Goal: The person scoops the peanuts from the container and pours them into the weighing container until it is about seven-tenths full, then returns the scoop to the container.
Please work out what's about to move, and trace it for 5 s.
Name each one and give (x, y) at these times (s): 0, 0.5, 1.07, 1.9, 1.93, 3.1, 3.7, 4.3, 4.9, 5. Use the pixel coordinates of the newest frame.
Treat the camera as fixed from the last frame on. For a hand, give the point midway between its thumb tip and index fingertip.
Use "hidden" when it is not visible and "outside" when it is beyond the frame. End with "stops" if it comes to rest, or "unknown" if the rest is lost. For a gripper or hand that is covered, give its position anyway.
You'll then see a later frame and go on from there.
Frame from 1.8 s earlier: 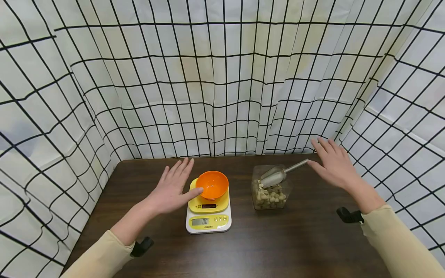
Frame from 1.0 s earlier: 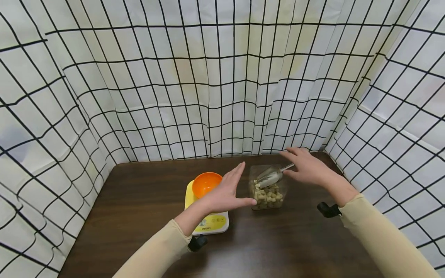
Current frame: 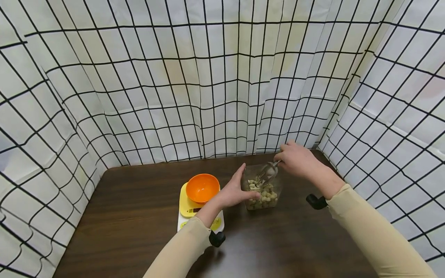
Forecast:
metal scoop: (269, 171) (266, 178) (264, 180) (266, 178) (266, 178) (268, 171) (268, 175) (274, 168) (277, 166) (277, 165)
scoopful of peanuts: hidden hidden hidden (256, 183) (256, 184) (258, 177) (258, 181) (264, 173) (267, 169) (267, 169)
left hand: (243, 177) (243, 177) (243, 177) (244, 177) (244, 177) (243, 177) (243, 177) (244, 177) (238, 172) (233, 170)
right hand: (268, 162) (262, 171) (261, 172) (263, 171) (263, 171) (268, 165) (268, 169) (275, 162) (279, 161) (280, 161)

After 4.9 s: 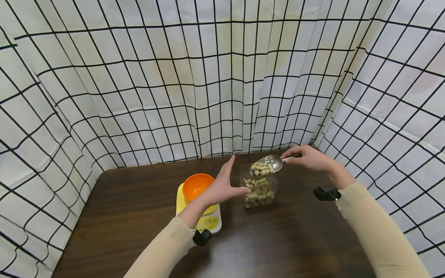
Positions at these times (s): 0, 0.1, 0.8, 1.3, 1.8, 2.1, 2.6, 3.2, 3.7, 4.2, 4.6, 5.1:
metal scoop: (272, 164) (272, 163) (266, 160) (245, 161) (225, 166) (219, 172) (218, 171) (227, 166) (253, 158) (264, 157) (266, 164) (264, 170)
scoopful of peanuts: (262, 168) (262, 167) (256, 163) (235, 163) (214, 170) (210, 177) (197, 191) stops
left hand: (233, 171) (228, 169) (177, 186) (185, 188) (187, 188) (188, 189) (188, 189) (187, 188) (197, 176) (225, 176) (235, 176) (238, 176)
right hand: (274, 159) (275, 159) (271, 156) (250, 156) (229, 161) (222, 165) (220, 164) (231, 158) (258, 151) (268, 150) (269, 155) (264, 161)

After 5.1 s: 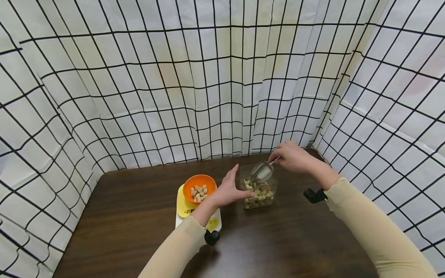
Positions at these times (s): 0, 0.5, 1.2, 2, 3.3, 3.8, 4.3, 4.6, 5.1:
metal scoop: (264, 171) (262, 177) (262, 180) (264, 179) (263, 176) (261, 171) (263, 170) (267, 168) (268, 166)
scoopful of peanuts: hidden hidden hidden hidden (250, 181) (249, 176) (250, 174) (253, 173) (255, 169)
right hand: (263, 162) (258, 168) (259, 171) (264, 169) (267, 168) (265, 165) (267, 164) (272, 163) (273, 161)

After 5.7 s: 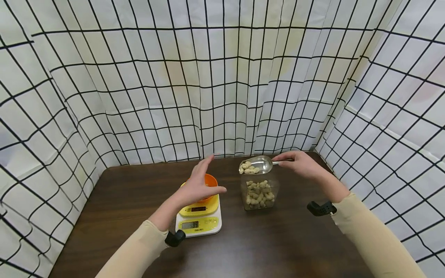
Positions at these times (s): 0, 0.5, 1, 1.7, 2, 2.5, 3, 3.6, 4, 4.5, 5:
metal scoop: (261, 164) (240, 168) (225, 171) (223, 171) (231, 167) (264, 162) (269, 172) (266, 178) stops
scoopful of peanuts: (248, 168) (228, 172) (214, 176) (201, 191) hidden hidden hidden hidden hidden hidden hidden
left hand: (212, 171) (189, 182) (188, 187) (189, 187) (189, 183) (219, 179) (239, 180) stops
right hand: (266, 161) (246, 163) (230, 166) (227, 164) (237, 160) (269, 157) (270, 165) (262, 167) (262, 172) stops

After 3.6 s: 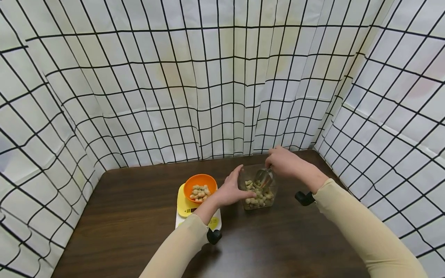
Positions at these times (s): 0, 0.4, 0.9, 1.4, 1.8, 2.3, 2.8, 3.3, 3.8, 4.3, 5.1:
metal scoop: (264, 177) (263, 181) (263, 181) (263, 178) (260, 181) (260, 181) (262, 178) (261, 174) (264, 173) (263, 175) (272, 169)
scoopful of peanuts: hidden hidden hidden hidden hidden hidden (251, 181) (251, 178) (253, 176) (253, 179) (261, 171)
right hand: (260, 166) (260, 172) (261, 173) (260, 170) (258, 173) (256, 177) (262, 171) (264, 168) (268, 167) (267, 169) (276, 165)

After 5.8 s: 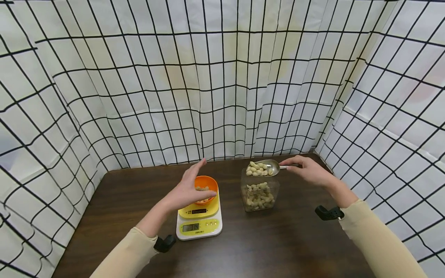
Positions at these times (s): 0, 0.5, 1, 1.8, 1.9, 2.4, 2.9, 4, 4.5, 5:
metal scoop: (268, 168) (251, 167) (231, 170) (223, 173) (224, 172) (235, 166) (263, 163) (263, 181) (263, 183) (265, 177)
scoopful of peanuts: (257, 169) (240, 170) (221, 172) (202, 189) (201, 190) (201, 190) hidden hidden hidden hidden
left hand: (203, 174) (185, 186) (189, 190) (189, 190) (189, 190) (189, 186) (209, 178) (241, 179) (241, 179) unknown
right hand: (274, 165) (256, 165) (237, 166) (226, 166) (227, 165) (241, 160) (269, 156) (260, 172) (263, 175) (268, 170)

